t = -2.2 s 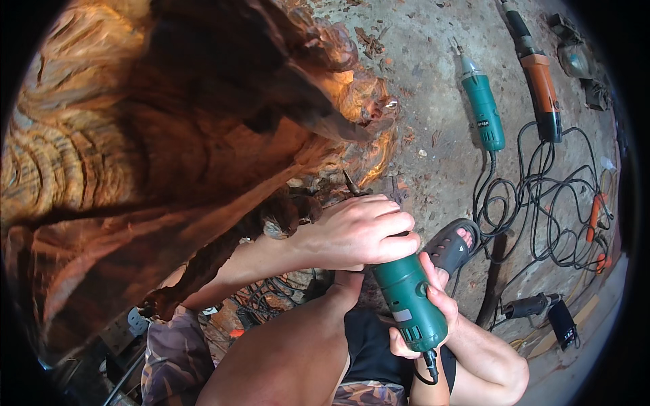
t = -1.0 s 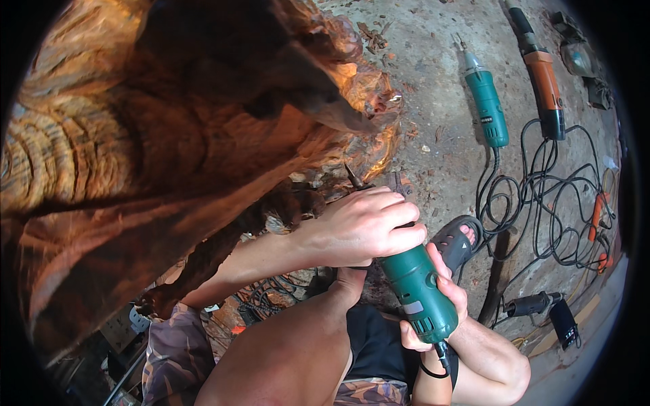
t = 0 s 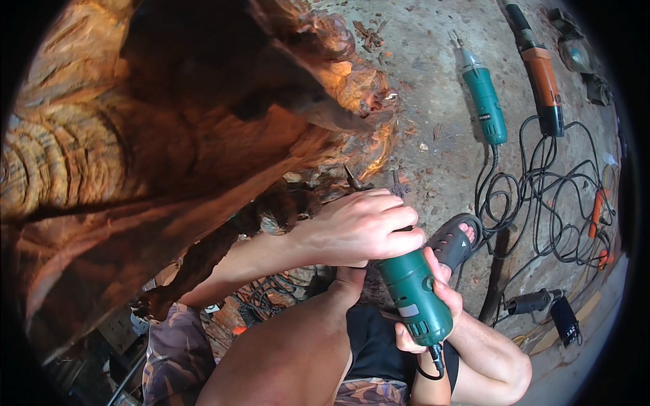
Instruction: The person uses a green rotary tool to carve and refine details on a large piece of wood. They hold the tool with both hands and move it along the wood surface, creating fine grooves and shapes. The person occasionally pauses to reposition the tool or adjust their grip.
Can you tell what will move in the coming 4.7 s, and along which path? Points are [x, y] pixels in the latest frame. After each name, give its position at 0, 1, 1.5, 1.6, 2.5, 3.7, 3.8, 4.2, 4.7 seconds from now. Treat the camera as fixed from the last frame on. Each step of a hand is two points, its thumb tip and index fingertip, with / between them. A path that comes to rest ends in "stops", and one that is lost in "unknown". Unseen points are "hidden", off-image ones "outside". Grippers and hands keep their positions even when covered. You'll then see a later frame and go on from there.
dark green rotary tool with white sticker: [403, 266] [409, 264] [407, 267] [407, 267] [402, 275] [410, 296] [431, 290] [486, 303] [515, 189]
green rotary tool with round cap: hidden hidden hidden hidden hidden hidden hidden [236, 229] [236, 203]
left hand: [391, 249]/[411, 236] [401, 247]/[423, 234] [397, 247]/[419, 234] [396, 248]/[419, 235] [395, 254]/[418, 242] [402, 269]/[428, 260] [420, 271]/[445, 260] [471, 286]/[494, 270] [495, 271]/[527, 252]
right hand: [388, 323]/[420, 279] [393, 322]/[425, 279] [411, 319]/[436, 271] [412, 318]/[437, 269] [378, 339]/[432, 296] [414, 337]/[439, 300] [451, 346]/[461, 309] [494, 362]/[510, 316] [499, 218]/[516, 188]

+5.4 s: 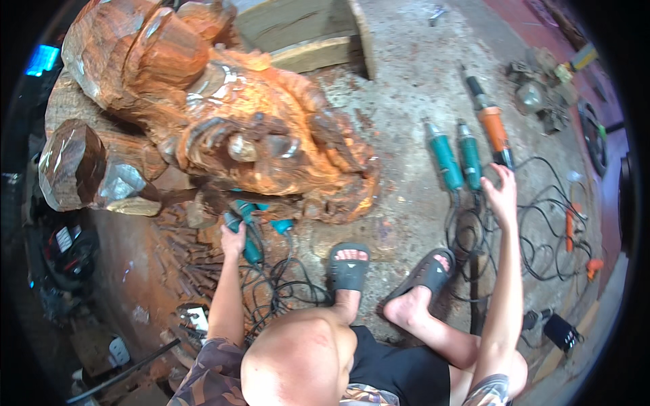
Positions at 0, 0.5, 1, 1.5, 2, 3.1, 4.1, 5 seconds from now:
green rotary tool with round cap: [243, 236] [179, 279] [495, 324] [394, 276] [375, 253] stops
left hand: [237, 224]/[221, 225] [145, 285]/[150, 242] [455, 361]/[489, 240] [392, 282]/[403, 272] [378, 265]/[391, 254] [377, 262]/[390, 248] [378, 268]/[392, 254] [377, 263]/[390, 251]
right hand: [481, 179]/[489, 163] [413, 292]/[416, 277] [423, 372]/[503, 285] [391, 375]/[417, 298] [376, 319]/[401, 276] [379, 309]/[400, 264] [381, 313]/[404, 270] [379, 311]/[401, 269]

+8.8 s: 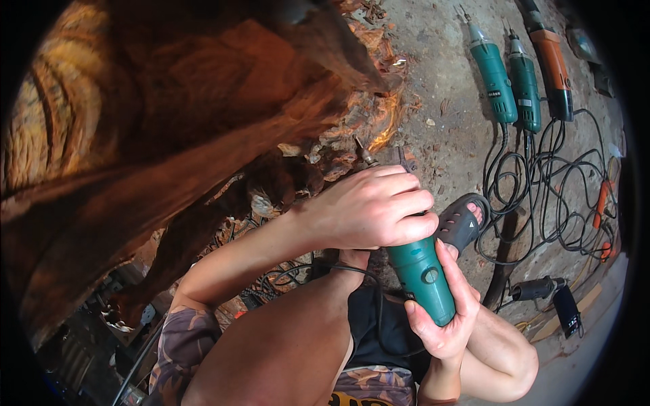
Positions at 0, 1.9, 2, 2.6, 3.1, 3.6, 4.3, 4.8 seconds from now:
green rotary tool with round cap: [408, 248] [404, 257] [404, 257] [403, 257] [402, 253] [401, 287] [396, 265] [396, 266]
left hand: [403, 232]/[424, 219] [401, 241]/[422, 227] [401, 242]/[422, 227] [404, 240]/[422, 224] [408, 241]/[419, 219] [418, 262]/[430, 248] [408, 242]/[418, 221] [412, 246]/[421, 228]
right hand: [407, 304]/[437, 241] [401, 313]/[432, 252] [401, 314]/[431, 253] [400, 320]/[435, 252] [392, 325]/[434, 255] [364, 349]/[401, 334] [368, 319]/[399, 301] [368, 326]/[399, 306]

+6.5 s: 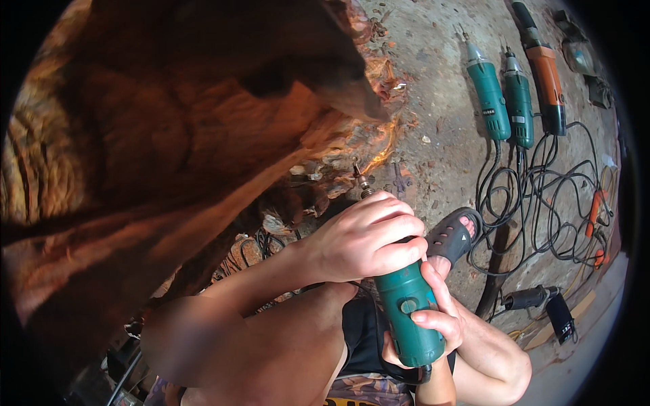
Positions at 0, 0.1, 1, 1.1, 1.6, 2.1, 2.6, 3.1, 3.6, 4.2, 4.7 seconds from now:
green rotary tool with round cap: [399, 280] [399, 280] [400, 273] [400, 273] [400, 273] [402, 277] [406, 277] [403, 271] stops
right hand: [376, 332]/[413, 315] [375, 331]/[412, 315] [380, 315]/[414, 305] [379, 316]/[413, 305] [379, 320]/[417, 309] [376, 327]/[416, 310] [381, 326]/[423, 311] [380, 317]/[422, 306] [379, 326]/[423, 305] stops

